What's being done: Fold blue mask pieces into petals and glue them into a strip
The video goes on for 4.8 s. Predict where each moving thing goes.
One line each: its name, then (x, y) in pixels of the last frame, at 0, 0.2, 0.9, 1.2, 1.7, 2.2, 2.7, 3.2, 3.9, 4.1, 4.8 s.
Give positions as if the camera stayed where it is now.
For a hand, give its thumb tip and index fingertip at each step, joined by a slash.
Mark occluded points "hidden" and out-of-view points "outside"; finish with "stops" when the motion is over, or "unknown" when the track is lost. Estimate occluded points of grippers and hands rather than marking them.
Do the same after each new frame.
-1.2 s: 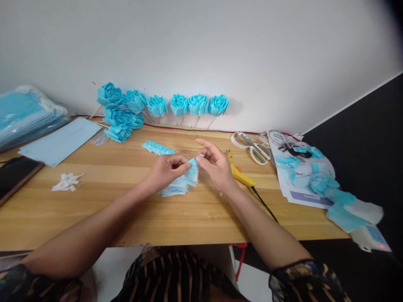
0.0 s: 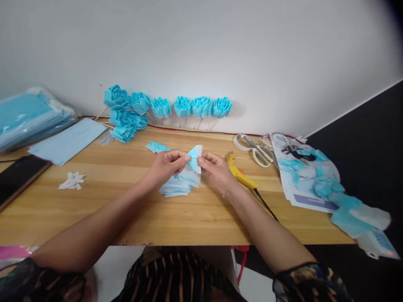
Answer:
left hand: (196, 159)/(185, 167) (195, 159)/(184, 167) (190, 153)/(181, 163) (194, 159)/(187, 167) (188, 151)/(184, 162) (191, 156)/(184, 163) (189, 153)/(182, 162) (192, 155)/(184, 164) (194, 159)/(186, 165) stops
right hand: (197, 159)/(198, 164) (197, 158)/(198, 166) (203, 152)/(197, 143) (198, 158)/(195, 142) (197, 161)/(195, 143) (203, 154)/(201, 138) (197, 163)/(189, 160) (195, 162)/(193, 162) (195, 160)/(199, 152) (195, 160)/(200, 143) (198, 159)/(197, 146)

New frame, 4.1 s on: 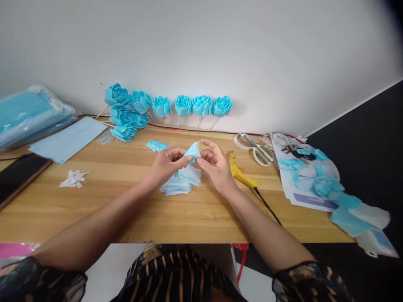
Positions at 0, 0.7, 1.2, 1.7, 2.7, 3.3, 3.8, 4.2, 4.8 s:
small blue mask fabric piece: (193, 151) (192, 154) (195, 154) (195, 154) (194, 155) (192, 156) (193, 160) (191, 161) (189, 154)
left hand: (196, 159)/(190, 161) (194, 160)/(186, 165) (193, 155)/(188, 166) (193, 158)/(187, 168) (193, 159)/(186, 168) (193, 161)/(186, 166) (195, 165)/(185, 171) (194, 164)/(187, 169) (191, 158)/(180, 165)
right hand: (196, 158)/(201, 142) (198, 157)/(197, 144) (199, 158)/(199, 144) (198, 158)/(199, 144) (197, 159)/(198, 144) (201, 155)/(199, 144) (198, 159)/(200, 140) (200, 161)/(196, 145) (236, 161)/(229, 148)

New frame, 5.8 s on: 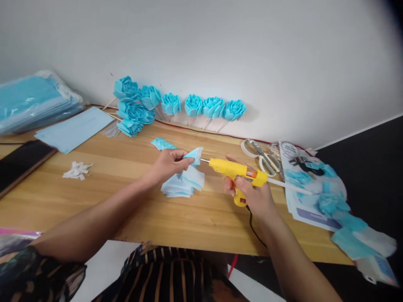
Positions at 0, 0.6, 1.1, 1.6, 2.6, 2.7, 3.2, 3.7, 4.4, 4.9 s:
small blue mask fabric piece: (195, 156) (196, 157) (195, 155) (196, 156) (194, 155) (195, 155) (200, 161) (200, 168) (197, 159) (199, 161)
yellow hot glue gun: (238, 173) (234, 171) (234, 175) (233, 178) (233, 173) (229, 170) (227, 179) (222, 177) stops
left hand: (195, 160)/(185, 168) (195, 161)/(186, 170) (196, 159)/(186, 168) (196, 161)/(186, 169) (194, 160)/(187, 168) (194, 158)/(187, 168) (198, 164)/(188, 174) (199, 169)/(189, 176) (198, 159)/(186, 167) (199, 162)/(188, 170)
right hand: (231, 175)/(224, 158) (228, 174)/(221, 158) (223, 181)/(225, 159) (223, 182)/(220, 161) (221, 178)/(227, 154) (219, 176)/(226, 152) (233, 175)/(227, 159) (207, 158)/(204, 159) (210, 166)/(208, 167) (206, 168)/(204, 171)

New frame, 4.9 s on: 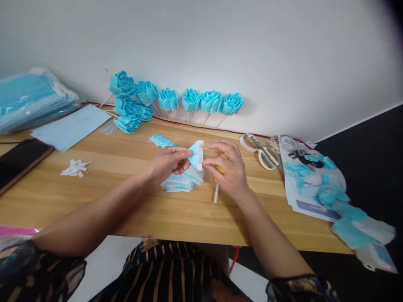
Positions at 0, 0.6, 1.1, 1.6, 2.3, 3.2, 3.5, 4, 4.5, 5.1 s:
small blue mask fabric piece: (197, 154) (198, 152) (197, 152) (197, 154) (200, 160) (199, 162) (198, 163) (201, 162) (200, 157) (197, 152)
left hand: (197, 155)/(186, 164) (198, 156)/(189, 169) (203, 162)/(192, 165) (198, 162)/(189, 167) (199, 168)/(193, 173) (197, 166)/(189, 172) (197, 165)/(194, 170) (200, 168)/(193, 173) (202, 160)/(190, 168) (201, 155)/(188, 161)
right hand: (205, 161)/(203, 165) (205, 161)/(207, 162) (205, 160)/(206, 161) (217, 151)/(215, 148) (203, 161)/(198, 146) (209, 160)/(202, 145) (210, 161)/(202, 148) (212, 158)/(205, 145) (217, 155)/(214, 140) (206, 163)/(202, 164)

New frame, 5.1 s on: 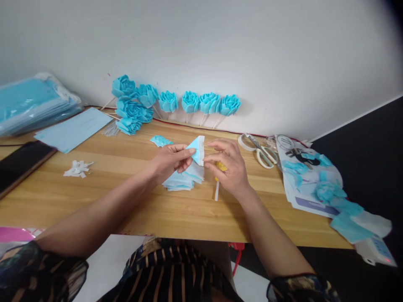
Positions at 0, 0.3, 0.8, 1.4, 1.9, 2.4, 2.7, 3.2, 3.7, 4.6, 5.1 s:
left hand: (201, 153)/(189, 160) (199, 146)/(190, 160) (200, 152)/(190, 165) (201, 157)/(199, 156) (201, 155)/(198, 155) (203, 162)/(199, 147) (200, 159)/(195, 143) (201, 159)/(198, 145) (196, 154)/(196, 150) (192, 154)/(203, 154) (192, 154)/(203, 155)
right hand: (206, 161)/(203, 162) (206, 161)/(203, 162) (206, 158)/(207, 159) (205, 157)/(208, 158) (204, 157)/(208, 149) (201, 160)/(205, 149) (208, 153)/(210, 146) (199, 161)/(200, 165) stops

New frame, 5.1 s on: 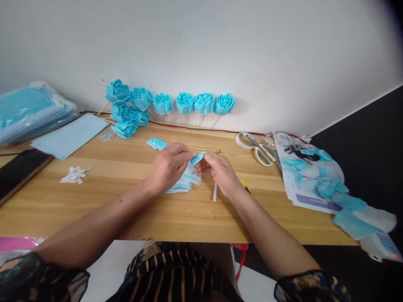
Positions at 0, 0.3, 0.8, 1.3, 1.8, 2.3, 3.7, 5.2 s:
left hand: (187, 155)/(199, 156) (189, 156)/(199, 153) (196, 155)/(193, 157) (193, 157)/(188, 160) (193, 164)/(190, 167) (197, 160)/(193, 164) (194, 152)/(189, 163) (194, 162)/(191, 166)
right hand: (203, 154)/(197, 163) (198, 160)/(195, 162) (198, 161)/(196, 161) (199, 163)/(192, 155) (198, 167)/(192, 149) (202, 162)/(198, 146) (202, 159)/(200, 143) (201, 157)/(200, 143)

